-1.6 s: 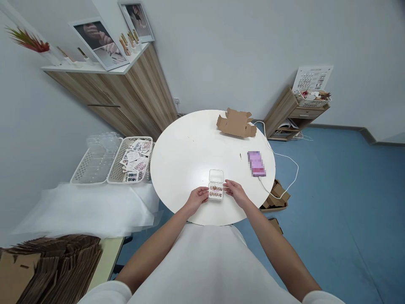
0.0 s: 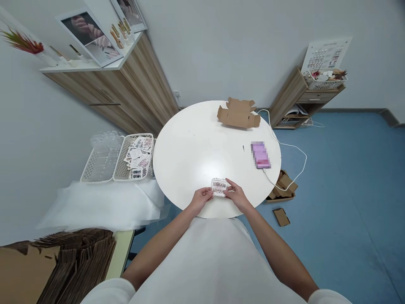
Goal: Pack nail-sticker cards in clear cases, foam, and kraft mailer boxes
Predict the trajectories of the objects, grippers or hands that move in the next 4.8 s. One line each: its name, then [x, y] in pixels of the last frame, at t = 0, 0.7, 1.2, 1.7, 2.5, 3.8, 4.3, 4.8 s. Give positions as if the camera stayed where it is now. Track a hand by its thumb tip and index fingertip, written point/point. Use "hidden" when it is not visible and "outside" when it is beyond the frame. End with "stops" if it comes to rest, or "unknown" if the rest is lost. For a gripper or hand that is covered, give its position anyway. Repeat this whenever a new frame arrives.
nail-sticker card: [219, 187] [209, 186] [175, 177] [165, 166] hidden [166, 164] stops
clear plastic hinged case: [219, 187] [209, 185] [175, 177] [165, 165] stops
white foam sheet: [101, 207] [101, 207] [101, 207] [101, 207] [101, 207] [115, 203] [100, 209] [122, 205]
left hand: [214, 192]/[214, 190] [201, 189]/[201, 184] [171, 180]/[171, 176] [162, 170]/[162, 166] [162, 177]/[156, 170] [122, 222]/[120, 217] [101, 221]/[107, 218] [107, 223]/[97, 223]
right hand: [225, 191]/[226, 179] [215, 188]/[217, 182] [180, 181]/[183, 175] [167, 170]/[172, 163] [169, 175]/[176, 164] [124, 196]/[127, 187] [73, 208]/[80, 197] [94, 200]/[103, 188]

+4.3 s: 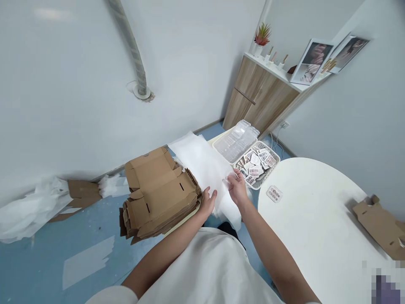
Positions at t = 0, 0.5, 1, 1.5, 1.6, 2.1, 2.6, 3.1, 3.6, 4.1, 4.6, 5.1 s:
nail-sticker card: [274, 194] [274, 194] [274, 194] [274, 194] [274, 194] [274, 194] [274, 194] [274, 194] [274, 194] [274, 194] [276, 197] [305, 238]
clear plastic hinged case: [274, 194] [274, 194] [274, 194] [274, 194] [274, 194] [274, 194] [274, 194] [274, 194] [274, 194] [274, 194] [277, 197] [306, 238]
white foam sheet: [210, 176] [227, 191] [258, 203] [304, 245] [303, 248] [301, 241] [301, 248] [298, 244] [300, 242] stops
left hand: [215, 192]/[210, 188] [222, 201]/[207, 187] [243, 223]/[238, 213] [281, 248]/[279, 233] [284, 251]/[282, 236] [281, 250]/[281, 236] [285, 251]/[290, 240] [288, 251]/[296, 245] [291, 249]/[298, 243] [273, 205]/[269, 191] [268, 202]/[268, 191] [291, 239]/[296, 230]
right hand: [230, 177]/[234, 171] [241, 184]/[241, 174] [286, 217]/[286, 206] [341, 285]/[345, 275] [342, 289]/[343, 278] [330, 279]/[342, 275] [321, 284]/[330, 275] [309, 278]/[310, 266] [312, 276]/[313, 264] [292, 233]/[293, 223] [277, 214]/[281, 202] [305, 258]/[309, 247]

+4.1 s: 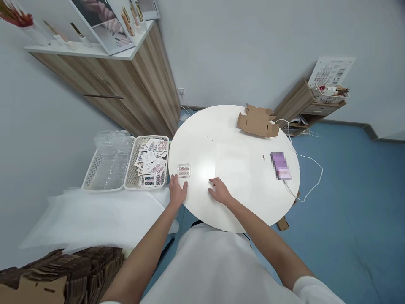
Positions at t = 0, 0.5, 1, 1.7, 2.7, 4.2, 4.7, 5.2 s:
nail-sticker card: [184, 171] [188, 173] [222, 183] hidden hidden hidden hidden hidden
clear plastic hinged case: [184, 171] [188, 172] [222, 183] [236, 189] [236, 190] [233, 196] hidden hidden
white foam sheet: [230, 182] [230, 182] [230, 182] [230, 182] [232, 181] [229, 181] [231, 196] [233, 191]
left hand: [188, 183]/[179, 174] [185, 183]/[181, 174] [214, 195]/[215, 183] [231, 203]/[231, 193] [225, 209]/[229, 207] [229, 209]/[231, 200] [234, 222]/[233, 214] [230, 208]/[229, 202]
right hand: [212, 190]/[210, 180] [192, 189]/[194, 174] [229, 198]/[227, 187] [244, 204]/[240, 192] [245, 208]/[243, 207] [240, 208]/[238, 201] [244, 222]/[243, 217] [242, 202]/[243, 204]

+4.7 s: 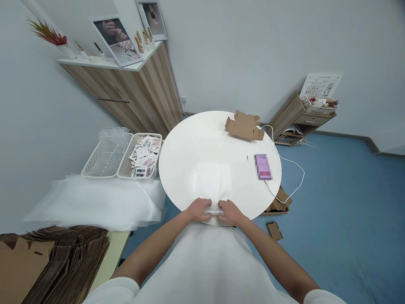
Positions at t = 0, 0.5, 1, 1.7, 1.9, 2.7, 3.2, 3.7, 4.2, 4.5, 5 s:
white foam sheet: [213, 192] [215, 187] [214, 189] [214, 189] [214, 192] [216, 189] [213, 187] [210, 189] [209, 189] [201, 186] [204, 184]
left hand: [210, 213]/[211, 207] [208, 200]/[208, 196] [201, 191]/[199, 190] [211, 208]/[215, 198] [214, 202]/[214, 198] [203, 191]/[206, 180] [214, 203]/[217, 192] [214, 205]/[217, 191] [204, 202]/[200, 190] [193, 192]/[182, 188] [196, 192]/[196, 193]
right hand: [219, 214]/[219, 209] [220, 195]/[221, 199] [227, 195]/[226, 195] [219, 208]/[219, 200] [220, 204]/[220, 199] [229, 190]/[236, 182] [226, 191]/[226, 190] [219, 194]/[218, 189] [216, 199]/[217, 187] [209, 196]/[209, 183] [203, 197]/[204, 184]

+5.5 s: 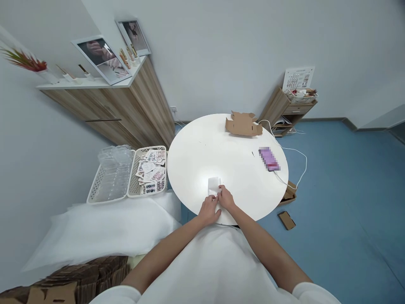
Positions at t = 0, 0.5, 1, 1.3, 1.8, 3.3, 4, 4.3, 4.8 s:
white foam sheet: [215, 188] [214, 186] [214, 191] [214, 198] [216, 192] [208, 190] [179, 173] stops
left hand: [218, 209]/[219, 199] [216, 200]/[217, 190] [212, 205]/[215, 192] [213, 204]/[213, 201] [212, 197]/[212, 194] [205, 197]/[202, 194] [181, 185]/[173, 177] stops
right hand: [220, 195]/[218, 188] [220, 199]/[216, 189] [220, 204]/[213, 194] [219, 205]/[217, 204] [220, 188]/[217, 182] [214, 196]/[213, 186] [184, 181]/[184, 172] stops

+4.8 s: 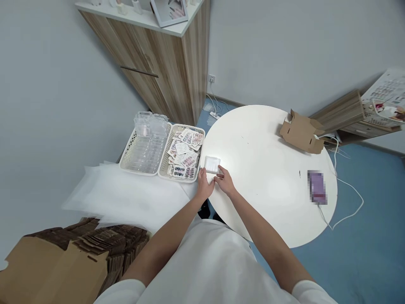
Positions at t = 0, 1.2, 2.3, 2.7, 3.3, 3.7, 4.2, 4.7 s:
flat kraft mailer box: [51, 273] outside outside [55, 303] [176, 233] [252, 205] [263, 202] [266, 199]
left hand: [214, 180]/[205, 168] outside outside outside [165, 269]/[139, 261] [228, 219]/[215, 210] [233, 210]/[230, 201] [246, 213]/[242, 198]
right hand: [216, 178]/[219, 166] [134, 261]/[130, 245] outside/[82, 286] outside/[98, 262] [214, 231]/[209, 216] [288, 211]/[282, 203] [293, 217]/[284, 210] [288, 216]/[292, 209]

